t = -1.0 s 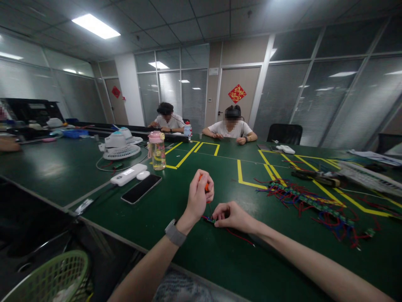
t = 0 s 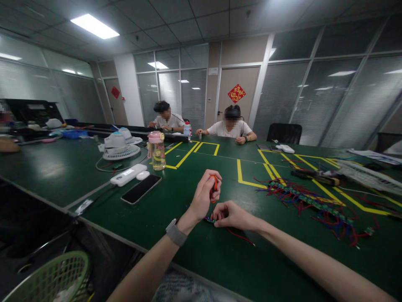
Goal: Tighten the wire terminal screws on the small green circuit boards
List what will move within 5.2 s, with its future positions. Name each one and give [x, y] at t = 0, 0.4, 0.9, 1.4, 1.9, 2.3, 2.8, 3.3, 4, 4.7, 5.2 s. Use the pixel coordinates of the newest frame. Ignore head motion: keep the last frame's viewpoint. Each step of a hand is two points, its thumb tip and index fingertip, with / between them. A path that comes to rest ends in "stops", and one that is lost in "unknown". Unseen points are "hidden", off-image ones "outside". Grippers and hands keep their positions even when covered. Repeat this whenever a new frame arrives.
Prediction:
left hand: [215, 176]/[221, 180] [226, 185]/[227, 183] [224, 178]/[228, 173] [223, 180]/[229, 173] [224, 183]/[226, 176] [221, 179]/[221, 176] [220, 179]/[220, 175] [212, 173]/[217, 168] [213, 175]/[217, 171] [216, 177]/[217, 171] [213, 174]/[218, 168]
right hand: [214, 227]/[214, 222] [216, 226]/[214, 222] [213, 220]/[211, 218] stops

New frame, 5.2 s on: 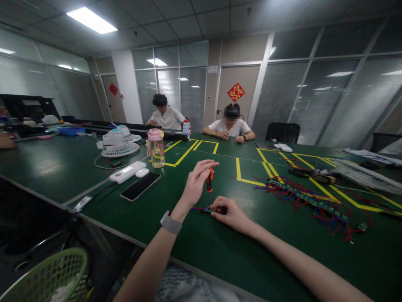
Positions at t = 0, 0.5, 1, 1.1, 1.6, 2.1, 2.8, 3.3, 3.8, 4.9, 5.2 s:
left hand: [213, 171]/[218, 165] [213, 171]/[219, 165] [216, 174]/[220, 167] [218, 176]/[219, 172] [217, 176]/[217, 170] [214, 173]/[219, 169] [219, 177]/[219, 171] [217, 175]/[219, 170] [212, 171]/[219, 165] [217, 176]/[217, 170] [213, 172]/[218, 163]

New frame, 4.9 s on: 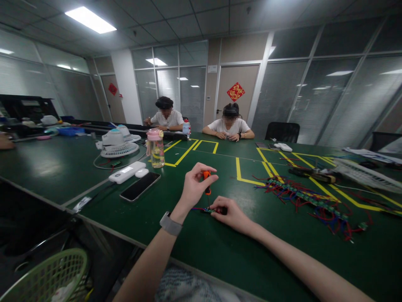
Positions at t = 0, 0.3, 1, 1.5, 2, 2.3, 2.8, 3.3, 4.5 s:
left hand: [217, 176]/[217, 170] [213, 171]/[218, 162] [217, 177]/[218, 171] [213, 172]/[218, 166] [217, 176]/[219, 169] [215, 174]/[218, 166] [217, 175]/[222, 167] [218, 175]/[227, 170] [217, 175]/[223, 169]

